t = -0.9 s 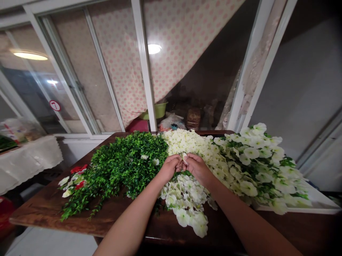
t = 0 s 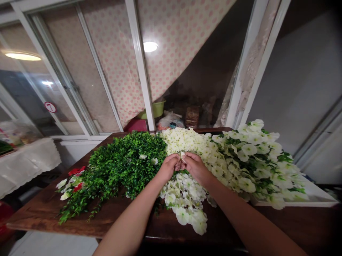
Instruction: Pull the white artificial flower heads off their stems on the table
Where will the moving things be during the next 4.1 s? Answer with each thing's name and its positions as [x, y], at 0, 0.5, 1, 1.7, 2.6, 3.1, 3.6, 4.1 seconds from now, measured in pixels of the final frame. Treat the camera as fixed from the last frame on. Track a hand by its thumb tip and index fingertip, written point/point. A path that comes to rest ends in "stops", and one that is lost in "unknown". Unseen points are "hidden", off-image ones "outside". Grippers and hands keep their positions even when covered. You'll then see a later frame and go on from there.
small white artificial flower head: [182, 155] [182, 157] [188, 151] [185, 155] [217, 134] hidden hidden hidden
left hand: [181, 158]/[178, 164] [181, 158]/[179, 164] [173, 150]/[176, 151] [174, 152]/[175, 152] [174, 152]/[175, 154] [177, 154]/[178, 157] [176, 154]/[177, 155] [178, 163]/[178, 164]
right hand: [182, 156]/[184, 161] [181, 157]/[183, 162] [189, 149]/[190, 151] [185, 156]/[185, 158] [221, 136]/[219, 137] [205, 141]/[206, 141] [190, 164]/[189, 164] [191, 165]/[187, 160]

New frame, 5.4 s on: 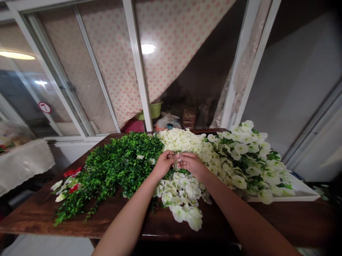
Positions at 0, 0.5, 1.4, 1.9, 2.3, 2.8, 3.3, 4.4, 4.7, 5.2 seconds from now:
left hand: [179, 156]/[174, 158] [178, 161]/[175, 158] [172, 155]/[169, 152] [175, 157]/[177, 159] [176, 153]/[174, 160] [177, 153]/[175, 161] stops

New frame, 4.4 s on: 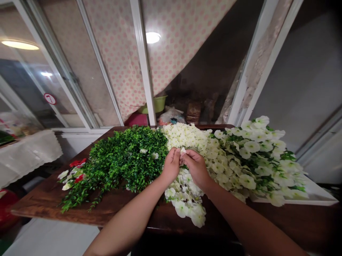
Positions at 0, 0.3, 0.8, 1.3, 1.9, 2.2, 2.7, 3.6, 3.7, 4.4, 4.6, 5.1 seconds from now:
small white artificial flower head: [183, 151] [183, 150] [183, 150] [194, 144] [213, 134] [218, 132] hidden hidden hidden hidden hidden hidden
small white artificial flower head: hidden hidden hidden hidden hidden hidden hidden hidden hidden [181, 153] [182, 150] [186, 148]
left hand: [181, 150]/[180, 158] [181, 148]/[182, 157] [181, 149]/[180, 157] [176, 145]/[180, 148] [180, 148]/[180, 152] [181, 150]/[182, 154] [181, 151]/[181, 154] [178, 158]/[182, 156] [178, 160]/[182, 156] [179, 156]/[179, 149] [180, 155]/[179, 148] [181, 157]/[178, 152]
right hand: [182, 154]/[181, 157] [183, 152]/[183, 157] [183, 152]/[185, 157] [194, 143]/[196, 146] [216, 134]/[219, 136] [219, 131]/[220, 134] [226, 131]/[214, 130] [188, 161]/[183, 160] [188, 162]/[183, 161] [184, 156]/[186, 160] [185, 152]/[186, 157] [187, 149]/[188, 150]

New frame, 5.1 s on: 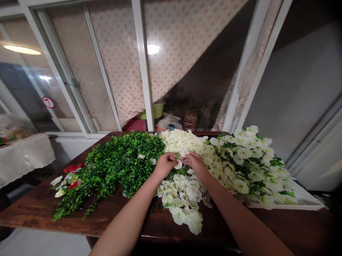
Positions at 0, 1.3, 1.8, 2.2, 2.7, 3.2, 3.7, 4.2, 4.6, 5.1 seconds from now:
small white artificial flower head: [183, 154] [183, 156] [180, 160] [178, 163] [179, 162] [181, 159] stops
left hand: [179, 162]/[176, 158] [177, 160]/[179, 157] [179, 157]/[176, 161] [176, 153]/[173, 160] [179, 155]/[175, 162] [178, 152]/[173, 161] [178, 154]/[173, 160] stops
right hand: [185, 155]/[186, 156] [180, 158]/[183, 157] [181, 158]/[181, 159] [178, 160]/[178, 164] [179, 160]/[178, 163] [180, 158]/[183, 162] stops

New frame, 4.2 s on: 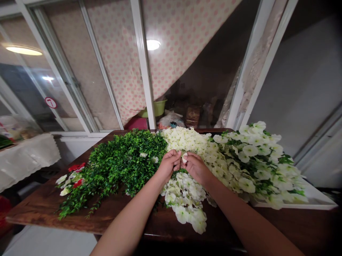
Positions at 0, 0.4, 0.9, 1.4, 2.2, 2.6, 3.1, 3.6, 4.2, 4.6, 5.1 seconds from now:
small white artificial flower head: [185, 158] [184, 158] [185, 159] [185, 159] [186, 159] [185, 159] [185, 159] [184, 159] [185, 158] [203, 144] [221, 137]
right hand: [184, 157]/[187, 160] [184, 157]/[187, 160] [184, 158]/[187, 161] [184, 158]/[187, 161] [184, 159]/[189, 162] [184, 159]/[188, 162] [184, 158]/[187, 161] [183, 159]/[185, 162] [184, 157]/[187, 160] [202, 143]/[204, 146] [224, 134]/[223, 135]

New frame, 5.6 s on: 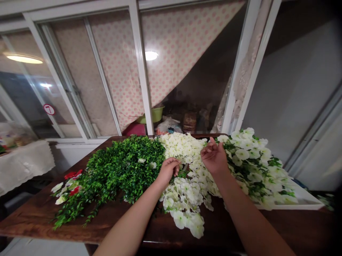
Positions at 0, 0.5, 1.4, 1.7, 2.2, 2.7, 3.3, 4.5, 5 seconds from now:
left hand: [181, 162]/[179, 165] [181, 162]/[179, 165] [175, 159]/[176, 161] [173, 168]/[175, 167] [177, 162]/[177, 164] [179, 162]/[179, 162] [175, 179]/[171, 178] [174, 157]/[172, 157] [176, 160]/[175, 164]
right hand: [221, 139]/[213, 139] [218, 142]/[215, 138] [184, 163]/[181, 159] [183, 170]/[179, 167] [179, 164]/[177, 164] [180, 163]/[179, 165] [181, 160]/[184, 160] [181, 161]/[182, 162] [179, 162]/[179, 160]

